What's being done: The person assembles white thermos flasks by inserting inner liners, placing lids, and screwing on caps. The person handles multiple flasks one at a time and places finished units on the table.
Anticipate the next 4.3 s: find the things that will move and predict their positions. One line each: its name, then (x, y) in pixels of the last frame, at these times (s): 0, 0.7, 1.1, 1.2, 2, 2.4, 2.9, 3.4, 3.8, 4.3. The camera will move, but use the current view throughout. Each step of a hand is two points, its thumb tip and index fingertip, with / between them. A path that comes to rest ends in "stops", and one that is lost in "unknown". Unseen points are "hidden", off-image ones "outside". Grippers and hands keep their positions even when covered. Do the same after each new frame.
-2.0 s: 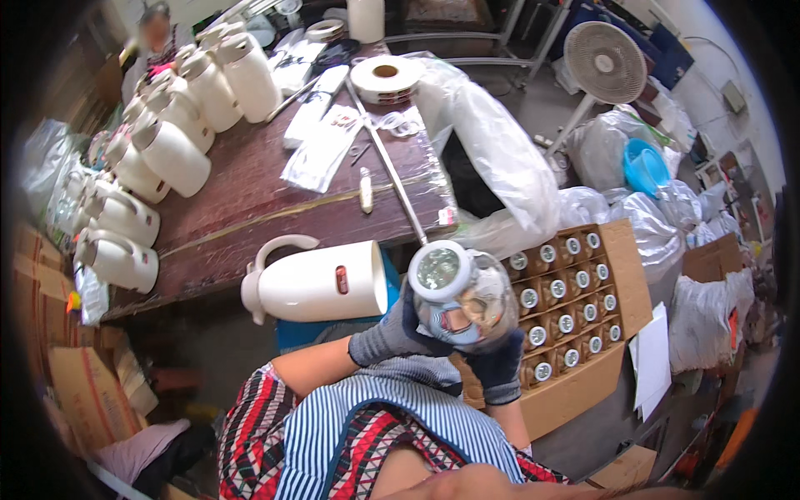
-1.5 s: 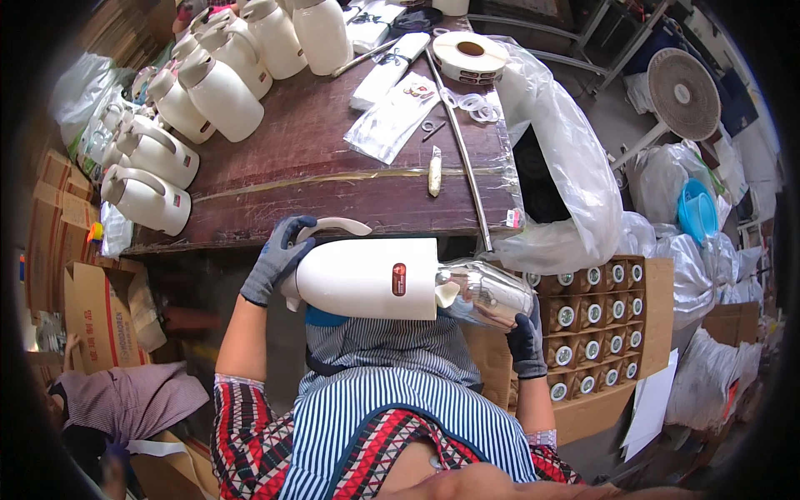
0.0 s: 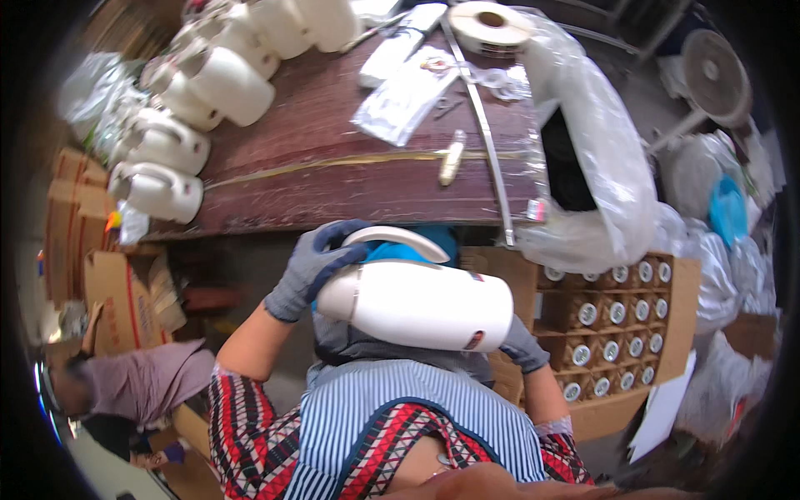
white thermos flask: (419, 304) (377, 280) (269, 302) (270, 311) (393, 333) (393, 334) (400, 322) (385, 312) (355, 259) (346, 258)
silver glass liner: hidden (383, 288) (235, 318) (244, 326) (400, 350) (399, 353) (416, 342) (402, 318) (364, 247) hidden
black round base cap: hidden hidden hidden hidden (405, 237) (356, 225) (363, 224) (375, 182) (386, 172) (312, 247)
left hand: (363, 253)/(365, 230) (341, 247)/(357, 237) (368, 234)/(377, 225) (368, 240)/(375, 232) (385, 246)/(387, 241) (370, 246)/(378, 234) (363, 251)/(364, 243) (320, 262)/(323, 246) (288, 264)/(294, 255) (282, 243)/(288, 245)
right hand: (475, 334)/(473, 305) (424, 322)/(420, 296) (564, 183)/(565, 181) (562, 192)/(564, 190) (434, 209)/(415, 181) (378, 272)/(343, 259) (375, 255)/(362, 220) (390, 212)/(382, 184) (380, 207)/(380, 164) (324, 320)/(302, 228)

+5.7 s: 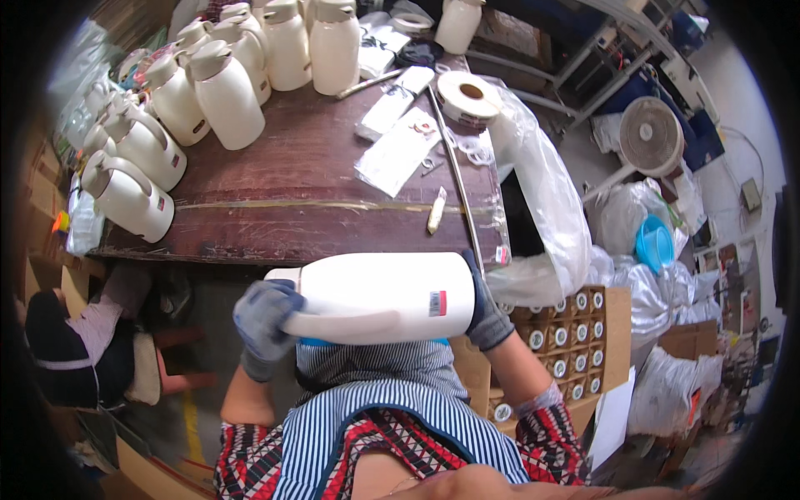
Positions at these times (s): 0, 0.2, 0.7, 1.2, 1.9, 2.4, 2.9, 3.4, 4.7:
white thermos flask: (378, 297) (399, 303) (410, 307) (398, 302) (373, 306) (353, 265) (343, 268) (356, 281) hidden
black round base cap: (476, 294) (494, 303) (495, 309) (474, 310) (438, 312) (394, 237) (380, 242) (416, 265) hidden
small metal ring key: (429, 165) (429, 165) (429, 165) (429, 165) (429, 165) (429, 165) (424, 201) (415, 264) hidden
left hand: (300, 308)/(285, 288) (330, 319)/(314, 301) (328, 311)/(312, 289) (336, 326)/(330, 319) (304, 269)/(306, 260) (280, 269)/(283, 269) (277, 273)/(282, 265) (285, 266)/(291, 266) (233, 52)/(216, 36)
right hand: (467, 289)/(449, 249) (486, 280)/(474, 248) (520, 307)/(492, 260) (437, 326)/(440, 289) (446, 351)/(415, 286) (441, 191)/(440, 179) (414, 280)/(407, 258) (427, 267)/(420, 251) (500, 229)/(509, 207)

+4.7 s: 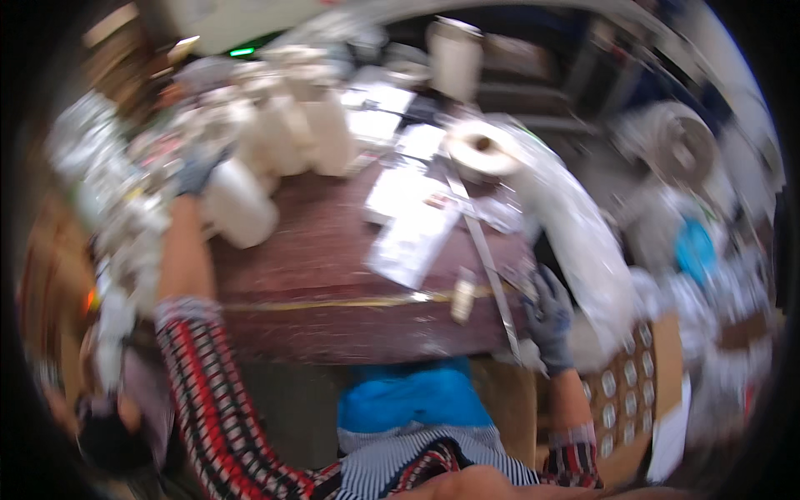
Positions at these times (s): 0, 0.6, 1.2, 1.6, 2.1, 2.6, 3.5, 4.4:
white thermos flask: (238, 200) (372, 410) (419, 390) (419, 390) (395, 375) (399, 416) (438, 419) (435, 428)
silver glass liner: hidden hidden (592, 388) (567, 406) (527, 382) (492, 404) hidden hidden
left hand: (221, 150)/(201, 133) (312, 379)/(320, 360) (403, 427)/(366, 370) (547, 451)/(551, 358) (352, 351)/(333, 321) (338, 390)/(337, 372) (396, 404)/(391, 374) (389, 405)/(385, 376)
right hand: (532, 301)/(539, 276) (543, 393)/(554, 379) (591, 400)/(605, 365) (602, 441)/(635, 371) (562, 403)/(553, 379) (516, 414)/(507, 381) (488, 428)/(483, 397) (490, 446)/(487, 419)

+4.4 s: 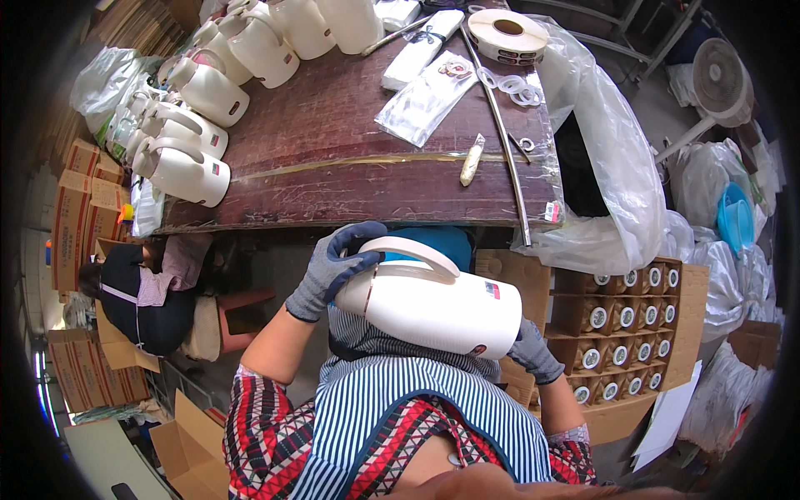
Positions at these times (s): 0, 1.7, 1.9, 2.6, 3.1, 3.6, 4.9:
white thermos flask: (432, 307) (286, 295) (282, 292) (431, 321) (451, 313) (445, 317) (411, 270)
silver glass liner: hidden (271, 286) (263, 293) (436, 334) (475, 326) (464, 331) (411, 269)
black round base cap: hidden hidden hidden (411, 219) (390, 212) (407, 214) (432, 187)
white thermos flask: (350, 21) (350, 21) (350, 21) (350, 21) (350, 21) (350, 21) (531, 167)
left hand: (378, 260)/(381, 230) (384, 243)/(391, 234) (392, 240)/(399, 236) (398, 246)/(403, 243) (401, 242)/(410, 235) (400, 249)/(408, 241) (353, 251)/(362, 241)
right hand: (487, 343)/(490, 313) (565, 175)/(569, 180) (569, 179)/(574, 180) (437, 260)/(421, 246) (399, 222)/(376, 194) (409, 216)/(409, 195) (535, 193)/(569, 130)

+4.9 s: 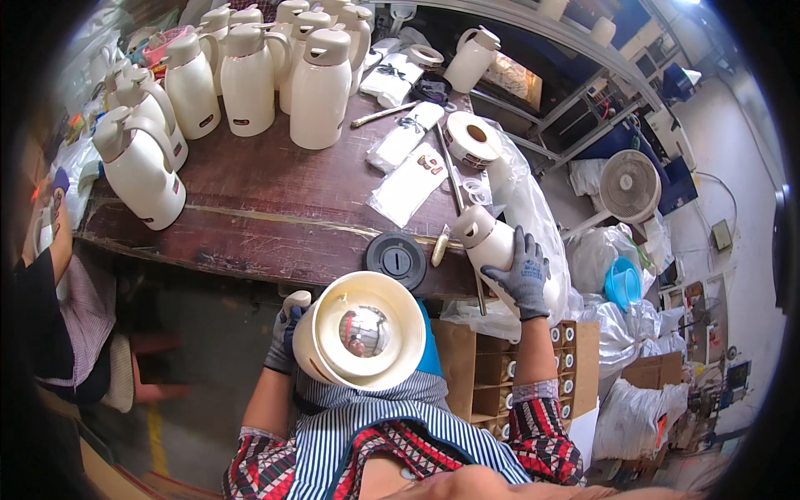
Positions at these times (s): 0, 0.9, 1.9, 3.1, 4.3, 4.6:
white thermos flask: (358, 332) (352, 318) (398, 331) (371, 345) (347, 355) (347, 359)
silver glass liner: (364, 331) (358, 315) (412, 329) (377, 351) hidden hidden
black round base cap: (396, 260) (396, 260) (409, 245) (392, 249) stops
white thermos flask: (495, 254) (402, 162) stops
left hand: (307, 310)/(312, 301) (286, 305)/(298, 296) (314, 290)/(320, 282) (305, 308)/(312, 301) stops
right hand: (485, 271)/(518, 227) (377, 235)/(358, 193) (404, 257)/(401, 234) (408, 375)/(355, 327) (378, 370)/(337, 342) (389, 377)/(353, 374)

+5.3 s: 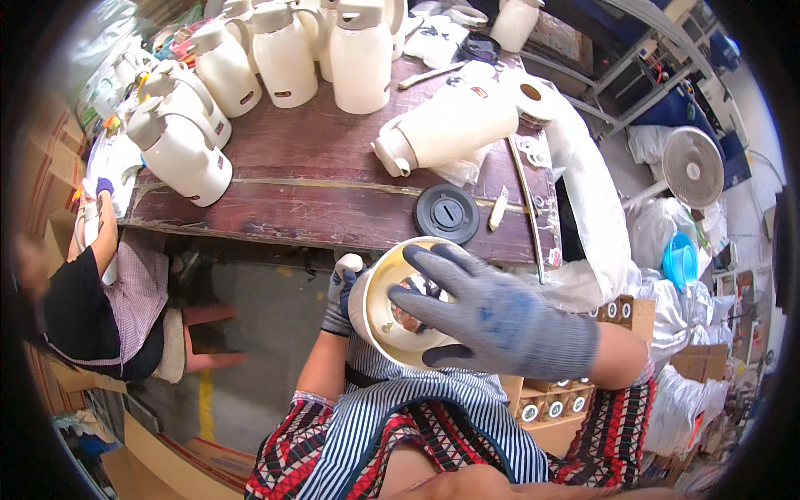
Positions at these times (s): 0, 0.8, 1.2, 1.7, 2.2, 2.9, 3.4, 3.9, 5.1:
white thermos flask: (402, 304) (400, 274) (403, 291) (404, 284) (424, 318) (431, 333) (454, 304) (474, 306) (409, 247)
silver glass liner: (416, 304) (414, 267) hidden hidden hidden hidden hidden hidden hidden
black round base cap: (446, 215) (473, 239) (461, 288) (507, 273) (504, 313) (511, 343) (532, 311) (551, 309) (450, 217)
left hand: (354, 268)/(363, 260) (316, 268)/(325, 263) (331, 255)/(342, 253) (303, 274)/(293, 261) (349, 273)/(355, 273) (369, 298)/(367, 291) (406, 325)/(406, 309) (392, 311)/(387, 298) (339, 254)/(342, 241)
right hand: (433, 347)/(396, 291) (457, 279)/(466, 196) (459, 373)/(441, 278) (511, 343)/(508, 230) (496, 359)/(489, 283) (517, 369)/(502, 292) (548, 274)/(510, 269) (545, 311)/(539, 263) (536, 212)/(533, 198)

